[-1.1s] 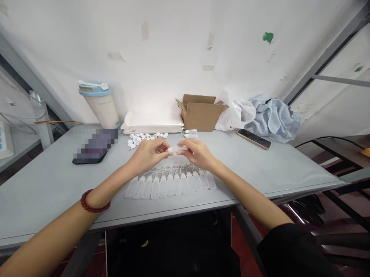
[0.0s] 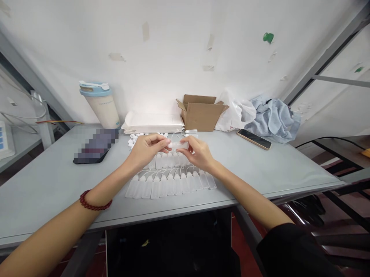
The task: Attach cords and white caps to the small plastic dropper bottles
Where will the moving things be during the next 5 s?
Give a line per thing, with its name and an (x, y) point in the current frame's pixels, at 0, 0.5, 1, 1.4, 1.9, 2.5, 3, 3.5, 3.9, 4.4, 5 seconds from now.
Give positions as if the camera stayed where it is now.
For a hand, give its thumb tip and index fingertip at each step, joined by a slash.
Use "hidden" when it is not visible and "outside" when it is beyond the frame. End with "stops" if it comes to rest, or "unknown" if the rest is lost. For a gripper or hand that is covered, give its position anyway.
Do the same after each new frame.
small translucent dropper bottle: (178, 146) (180, 148) (179, 147) (179, 147) (178, 146) (178, 146) (180, 145) (183, 144) (194, 137) stops
small white cap: (170, 145) (173, 148) (170, 147) (172, 146) (172, 146) (172, 146) (171, 145) (173, 146) (183, 137) (187, 136) (190, 137)
left hand: (173, 142)/(170, 145) (177, 146)/(172, 158) (175, 143)/(171, 152) (175, 148)/(174, 145) (175, 143)/(173, 154) (175, 143)/(173, 153) (176, 147)/(177, 148) (173, 148)/(176, 150) (158, 135)/(161, 136) (149, 140)/(151, 140) (152, 143)/(153, 145)
right hand: (177, 149)/(179, 145) (179, 149)/(179, 147) (185, 145)/(181, 149) (182, 147)/(180, 149) (180, 148)/(181, 147) (180, 149)/(181, 145) (180, 147)/(182, 145) (182, 142)/(185, 145) (188, 133)/(192, 136) (191, 138)/(195, 137) (195, 139)/(195, 137)

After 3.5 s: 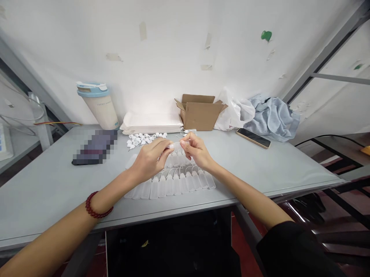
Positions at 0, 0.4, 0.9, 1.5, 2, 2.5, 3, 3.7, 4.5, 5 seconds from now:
small translucent dropper bottle: (179, 145) (192, 137) (193, 136) stops
small translucent dropper bottle: hidden (196, 157) (196, 157) (196, 157) (196, 157) (196, 157) (197, 156) (193, 140) (179, 147) (180, 148)
small white cap: (172, 146) (182, 136) (186, 136) (189, 137) (190, 136) (190, 136) (190, 136) hidden hidden hidden
small white cap: hidden hidden hidden hidden hidden hidden hidden (153, 140) (172, 145) (172, 147)
left hand: (172, 148)/(175, 150) (157, 135)/(159, 136) (148, 141)/(150, 140) (151, 143)/(152, 145) (151, 144)/(152, 146) (151, 144)/(151, 145) (151, 145)/(151, 147) (155, 142)/(155, 141) (174, 145)/(176, 147) (174, 149)/(175, 144)
right hand: (180, 142)/(184, 145) (187, 133)/(191, 136) (190, 138)/(194, 137) (195, 139)/(194, 137) (197, 138)/(195, 136) (196, 138)/(194, 139) (197, 155)/(206, 158) (192, 143)/(198, 143) (178, 148)/(178, 146) (177, 149)/(175, 146)

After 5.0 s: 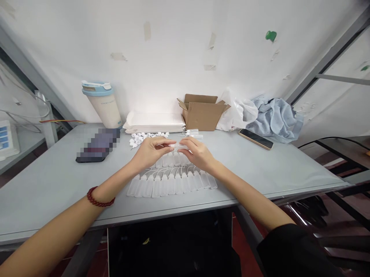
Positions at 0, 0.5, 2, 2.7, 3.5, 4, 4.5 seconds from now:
left hand: (176, 148)/(177, 144) (176, 144)/(176, 142) (176, 143)/(172, 137) (179, 147)/(171, 140) (177, 148)/(175, 158) (175, 146)/(176, 154) (177, 148)/(172, 160)

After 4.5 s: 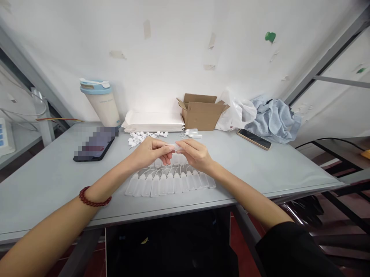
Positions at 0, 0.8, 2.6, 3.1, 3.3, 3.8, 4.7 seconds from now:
small translucent dropper bottle: (180, 148) (181, 149) (193, 138) (195, 139) (195, 139) hidden hidden
small translucent dropper bottle: hidden hidden (192, 156) (193, 156) (193, 156) (185, 145) (181, 148)
small white cap: (175, 148) (175, 149) (190, 138) (191, 139) (191, 139) hidden hidden
small white cap: hidden hidden hidden (139, 142) (143, 140) (168, 146) (174, 146)
left hand: (176, 148)/(171, 159) (176, 151)/(169, 160) (135, 147)/(133, 150) (138, 147)/(136, 149) (145, 142)/(144, 145) (172, 146)/(170, 148) (175, 147)/(173, 153)
right hand: (179, 149)/(173, 145) (180, 142)/(183, 155) (193, 145)/(195, 148) (191, 155)/(200, 159) (192, 154)/(200, 158) (183, 146)/(184, 148) (179, 144)/(179, 148)

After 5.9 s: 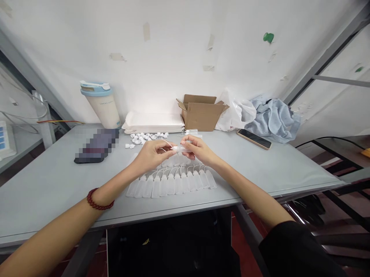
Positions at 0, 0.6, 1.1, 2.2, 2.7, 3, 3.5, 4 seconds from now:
left hand: (179, 151)/(177, 152) (181, 151)/(175, 159) (177, 147)/(174, 152) (175, 151)/(176, 153) (177, 147)/(173, 160) (179, 151)/(172, 156) (178, 151)/(173, 153) (179, 150)/(175, 158)
right hand: (181, 141)/(184, 145) (180, 141)/(182, 147) (180, 143)/(181, 147) (181, 141)/(188, 150) (182, 140)/(183, 146) (182, 140)/(184, 147) (182, 137)/(189, 147) (181, 139)/(191, 149)

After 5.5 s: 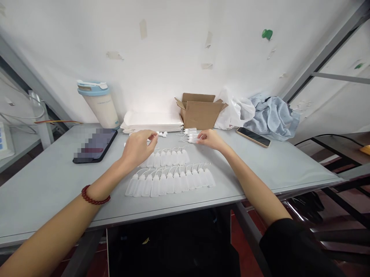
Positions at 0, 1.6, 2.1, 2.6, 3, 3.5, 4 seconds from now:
small translucent dropper bottle: (186, 157) (186, 157) (184, 146) (175, 148) (176, 148) stops
small white cap: hidden (141, 136) (166, 145) (169, 142) (171, 143) (168, 142) (171, 145)
left hand: (156, 137)/(158, 138) (140, 140)/(141, 142) (170, 141)/(169, 142) (169, 140)/(169, 139) (170, 141)/(171, 141) (171, 143)/(169, 140) (175, 146)/(171, 143)
right hand: (197, 142)/(198, 140) (185, 156)/(195, 160) (183, 148)/(188, 151) (174, 153)/(178, 154) (176, 150)/(177, 155) (175, 149)/(175, 147) (178, 142)/(182, 151)

